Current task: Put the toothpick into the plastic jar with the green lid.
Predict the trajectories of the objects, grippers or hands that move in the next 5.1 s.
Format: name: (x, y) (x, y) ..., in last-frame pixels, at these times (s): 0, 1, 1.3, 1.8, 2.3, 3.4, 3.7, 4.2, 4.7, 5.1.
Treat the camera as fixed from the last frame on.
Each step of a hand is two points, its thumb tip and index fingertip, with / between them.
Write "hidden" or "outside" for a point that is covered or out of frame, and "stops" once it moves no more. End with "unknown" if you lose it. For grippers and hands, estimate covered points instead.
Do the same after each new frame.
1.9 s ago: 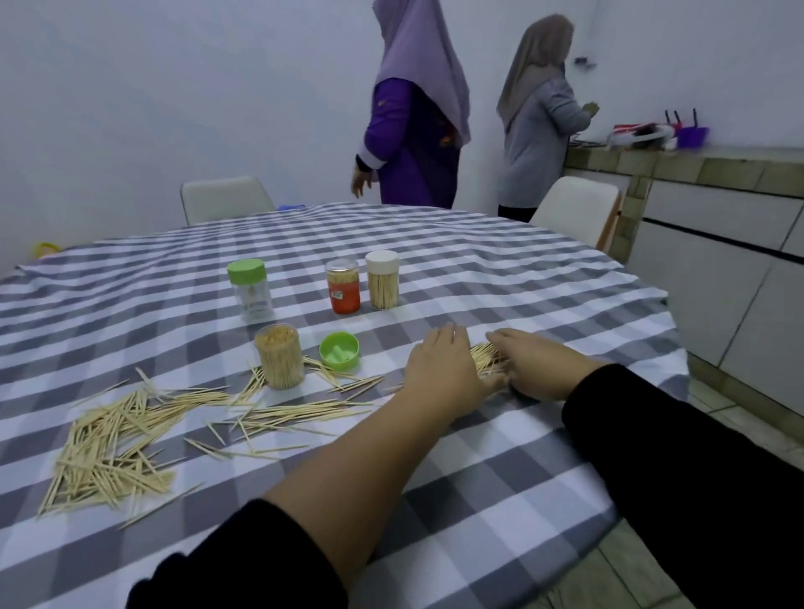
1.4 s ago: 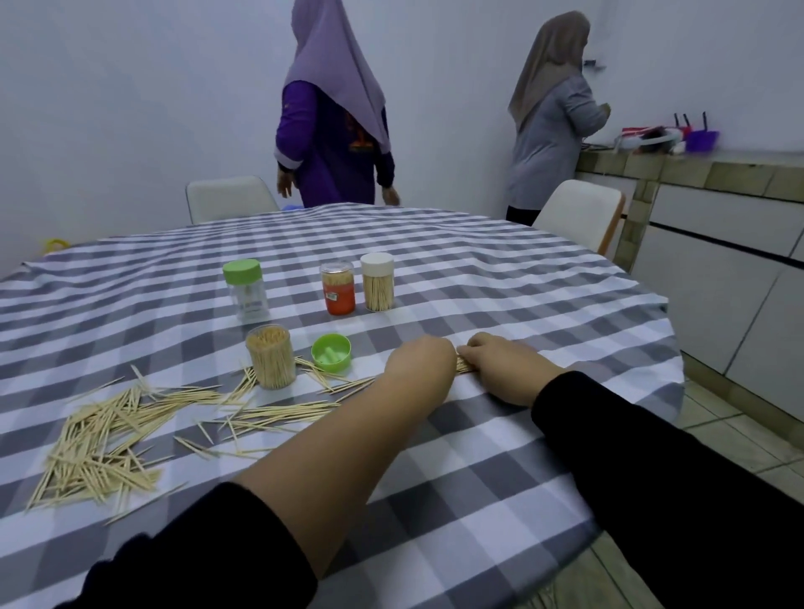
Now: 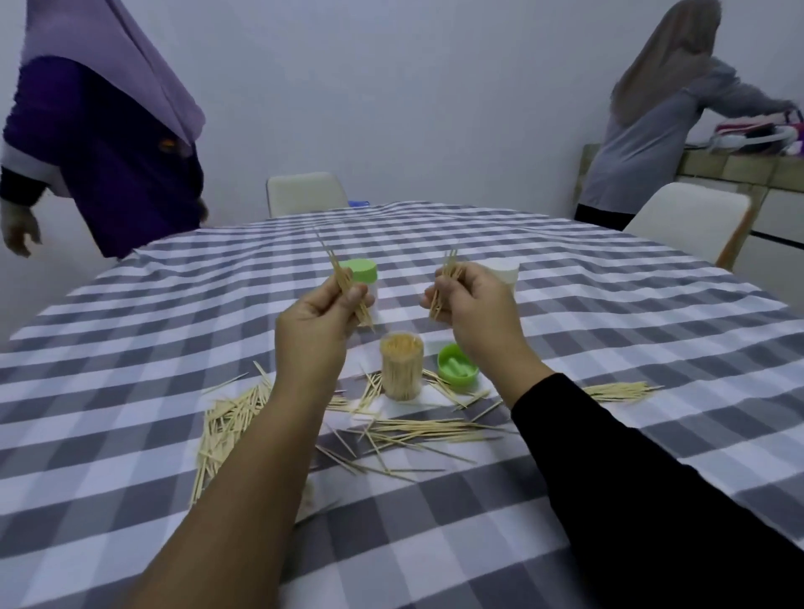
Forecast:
green jar lid: (457, 365) (457, 365) (457, 365) (457, 365) (457, 365) hidden hidden hidden (451, 360) (450, 341)
bunch of toothpicks: (345, 284) (382, 320) (388, 327) (392, 337) hidden hidden hidden hidden hidden hidden
bunch of toothpicks: (443, 284) (405, 333) (406, 335) (408, 342) hidden hidden hidden hidden hidden hidden
left hand: (358, 291)/(357, 270) (390, 319)/(396, 313) (392, 319)/(400, 325) (380, 341)/(397, 344) (422, 386)/(413, 347) (418, 379)/(391, 305) (417, 379)/(383, 304) (415, 376)/(382, 305) (416, 380)/(419, 330) (415, 375)/(417, 329)
right hand: (441, 278)/(431, 282) (414, 313)/(403, 304) (413, 313)/(391, 325) (417, 315)/(414, 278) (391, 328)/(380, 314) (400, 333)/(384, 328) (401, 336)/(385, 330) (396, 342)/(380, 323) (438, 367)/(431, 330) (437, 338)/(434, 300)

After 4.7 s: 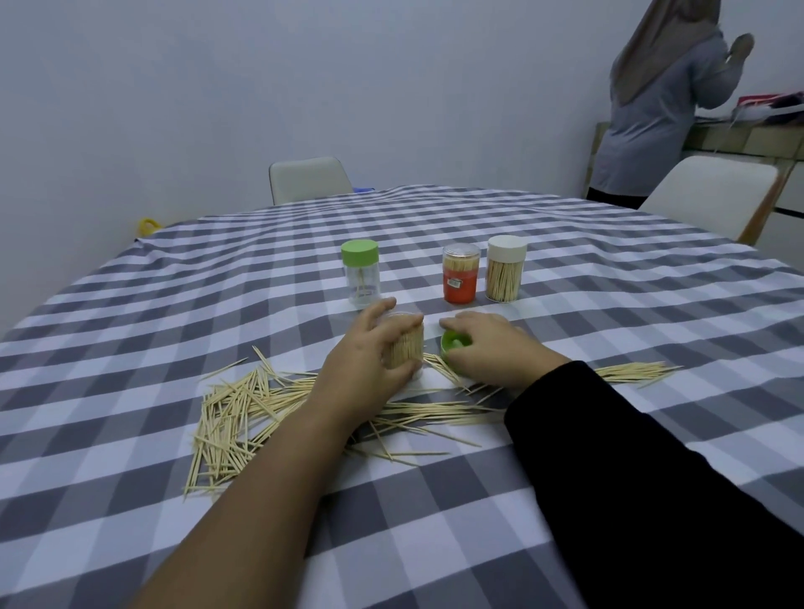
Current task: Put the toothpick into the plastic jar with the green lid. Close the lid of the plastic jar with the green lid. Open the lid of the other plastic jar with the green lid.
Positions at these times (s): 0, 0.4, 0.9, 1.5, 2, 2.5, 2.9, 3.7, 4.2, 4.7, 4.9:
clear plastic toothpick jar: (404, 344) (404, 343) (401, 345) (404, 355) (406, 352) (407, 352) (416, 298) (418, 277) stops
green jar lid: (455, 342) (453, 321) (429, 295) (399, 321) (403, 316) (404, 317) (415, 266) (415, 247) stops
clear plastic toothpick jar: (362, 280) (362, 280) (362, 280) (362, 280) (362, 280) (362, 280) (362, 280) (356, 282) (405, 341) (414, 362) (411, 362)
green jar lid: (359, 252) (359, 252) (359, 252) (359, 252) (359, 252) (359, 252) (359, 252) (353, 254) (398, 314) (412, 327) (410, 325)
left hand: (418, 362)/(420, 311) (417, 357)/(418, 310) (426, 359)/(372, 284) (417, 361)/(368, 292) (415, 362)/(387, 305) (425, 358)/(406, 323) (439, 296)/(414, 276) (374, 279)/(340, 268) (435, 364)/(403, 328) (437, 378)/(410, 346) (442, 363)/(413, 342)
right hand: (441, 349)/(434, 312) (440, 318)/(436, 280) (421, 287)/(437, 277) (398, 335)/(383, 297) (387, 331)/(409, 254) (394, 332)/(413, 263) (418, 287)/(402, 238) (408, 254)/(401, 217) (386, 324)/(392, 271) (389, 347)/(403, 296) (384, 337)/(403, 300)

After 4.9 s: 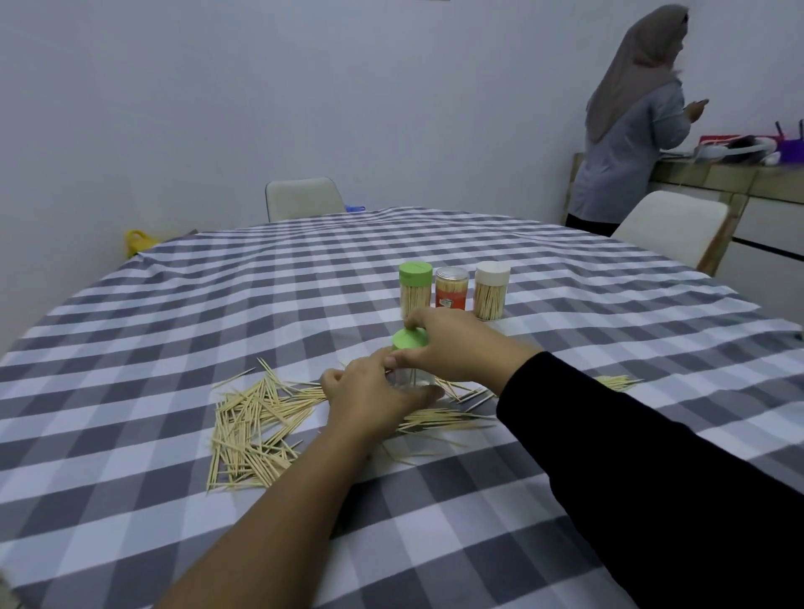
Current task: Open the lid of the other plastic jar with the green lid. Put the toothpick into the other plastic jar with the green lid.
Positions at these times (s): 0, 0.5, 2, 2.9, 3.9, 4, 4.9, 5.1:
green jar lid: (410, 340) (409, 348) (501, 365) stops
bunch of toothpicks: hidden hidden (366, 416) (367, 401) (382, 409) (379, 409) (377, 414) (375, 399)
bunch of toothpicks: (440, 419) (440, 419) (415, 420) (404, 416) (406, 418) (406, 420) (415, 427) (440, 395)
left hand: (436, 375)/(411, 356) (432, 368)/(412, 370) (363, 388)/(380, 378) (363, 387)/(360, 388) (371, 397)/(401, 386) (366, 398)/(389, 388) (356, 400)/(365, 398) (360, 392)/(373, 389)
right hand: (386, 351)/(403, 318) (406, 357)/(390, 332) (402, 459)/(420, 403) (424, 404)/(411, 402) (423, 406)/(414, 402) (424, 407)/(415, 405) (435, 414)/(427, 412) (454, 393)/(442, 398)

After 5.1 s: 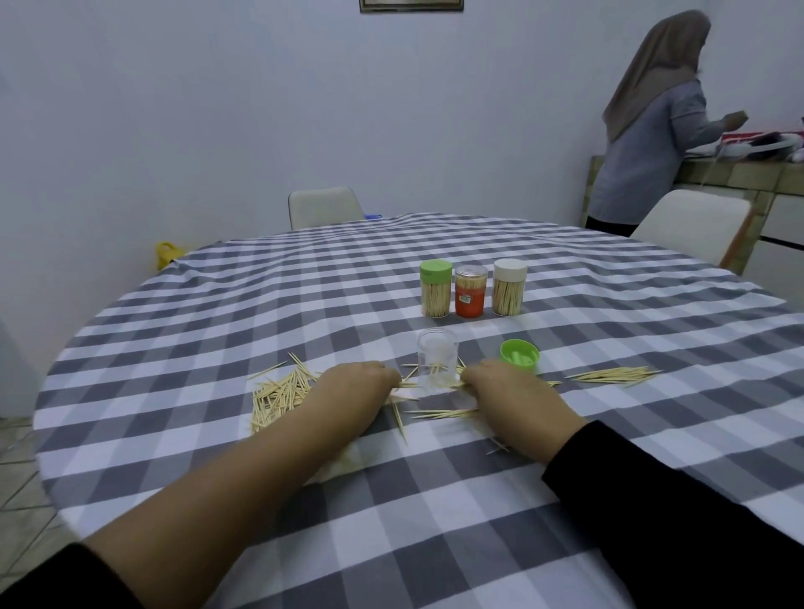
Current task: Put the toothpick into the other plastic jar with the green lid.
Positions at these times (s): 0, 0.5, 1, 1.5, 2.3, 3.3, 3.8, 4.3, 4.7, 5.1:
bunch of toothpicks: (400, 388) (385, 286) (411, 302) (426, 325) (440, 368) hidden hidden hidden hidden hidden
bunch of toothpicks: (462, 383) (467, 270) (454, 315) (450, 330) (440, 368) hidden hidden hidden hidden hidden
bunch of toothpicks: hidden hidden hidden hidden (512, 388) (545, 387) (533, 394) (473, 300) (425, 288) (427, 316)
bunch of toothpicks: (616, 375) (616, 375) (616, 375) (616, 375) hidden (584, 381) (584, 383) (549, 343) (484, 284) (458, 309)
left hand: (385, 381)/(398, 379) (391, 287)/(398, 286) (423, 298)/(424, 294) (436, 324)/(443, 321) (399, 351)/(402, 367) (531, 389)/(536, 384) (517, 402)/(528, 383) (478, 304)/(480, 281) (426, 281)/(421, 259) (431, 308)/(431, 294)
right hand: (476, 380)/(464, 386) (461, 273)/(447, 278) (440, 314)/(430, 318) (445, 322)/(439, 320) (521, 354)/(505, 354) (608, 378)/(592, 385) (603, 374)/(595, 379) (565, 343)/(551, 352) (479, 281)/(467, 282) (450, 308)/(439, 305)

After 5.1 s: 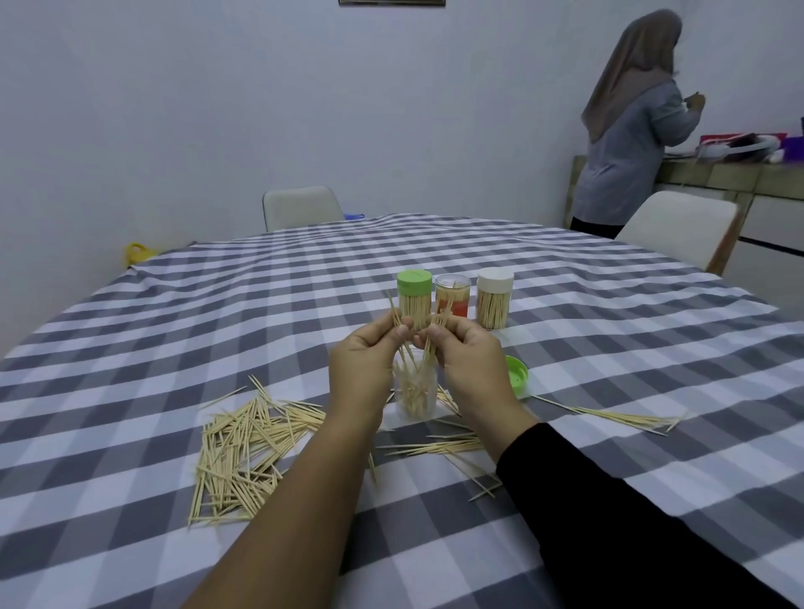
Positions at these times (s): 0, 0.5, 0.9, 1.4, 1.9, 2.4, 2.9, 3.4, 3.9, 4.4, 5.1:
bunch of toothpicks: (402, 337) (411, 380) (411, 380) hidden hidden hidden hidden hidden hidden hidden hidden
bunch of toothpicks: (437, 329) (425, 362) (422, 377) hidden hidden hidden hidden hidden hidden hidden hidden
bunch of toothpicks: (437, 447) (437, 447) (437, 447) (453, 448) (468, 448) (484, 449) (470, 445) stops
bunch of toothpicks: (624, 418) (624, 418) (624, 418) (623, 418) (622, 419) (570, 414) (534, 417) (495, 412) (510, 414) stops
left hand: (407, 327)/(407, 311) (406, 322)/(406, 312) (399, 320)/(406, 311) (521, 389)/(520, 375) (515, 481)/(510, 422) (487, 456)/(499, 418) (461, 442)/(476, 418) (466, 433)/(490, 405) (475, 429)/(488, 411) (456, 444)/(476, 411) (456, 440)/(458, 426)
right hand: (428, 327)/(415, 324) (425, 331)/(424, 314) (437, 324)/(424, 312) (606, 391)/(569, 374) (662, 420)/(653, 429) (614, 414)/(588, 405) (569, 409)/(526, 412) (474, 399)/(517, 382) (502, 398)/(506, 405) (521, 409)/(509, 400) (529, 403)/(517, 402)

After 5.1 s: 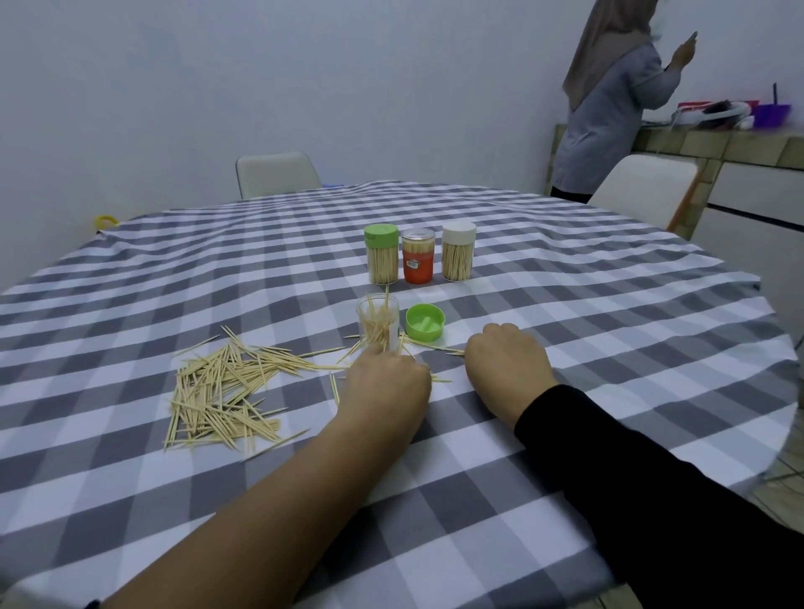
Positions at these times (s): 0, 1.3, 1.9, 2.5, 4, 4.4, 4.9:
clear plastic toothpick jar: (378, 325) (378, 325) (378, 325) (378, 325) (398, 307) (433, 304) (436, 306)
bunch of toothpicks: (428, 377) (349, 275) (376, 306) (382, 319) hidden hidden hidden
bunch of toothpicks: (460, 352) (402, 276) (390, 303) (387, 319) hidden hidden hidden
left hand: (414, 372)/(418, 362) (347, 260)/(349, 249) (368, 281)/(373, 280) (339, 313)/(330, 306) (398, 360)/(382, 308) (415, 350)/(417, 325) (412, 335)/(413, 331)
right hand: (482, 339)/(474, 341) (397, 271)/(386, 271) (397, 282)/(390, 270) (493, 341)/(482, 344) (379, 311)/(402, 320) (416, 301)/(438, 307) (419, 309)/(452, 303)

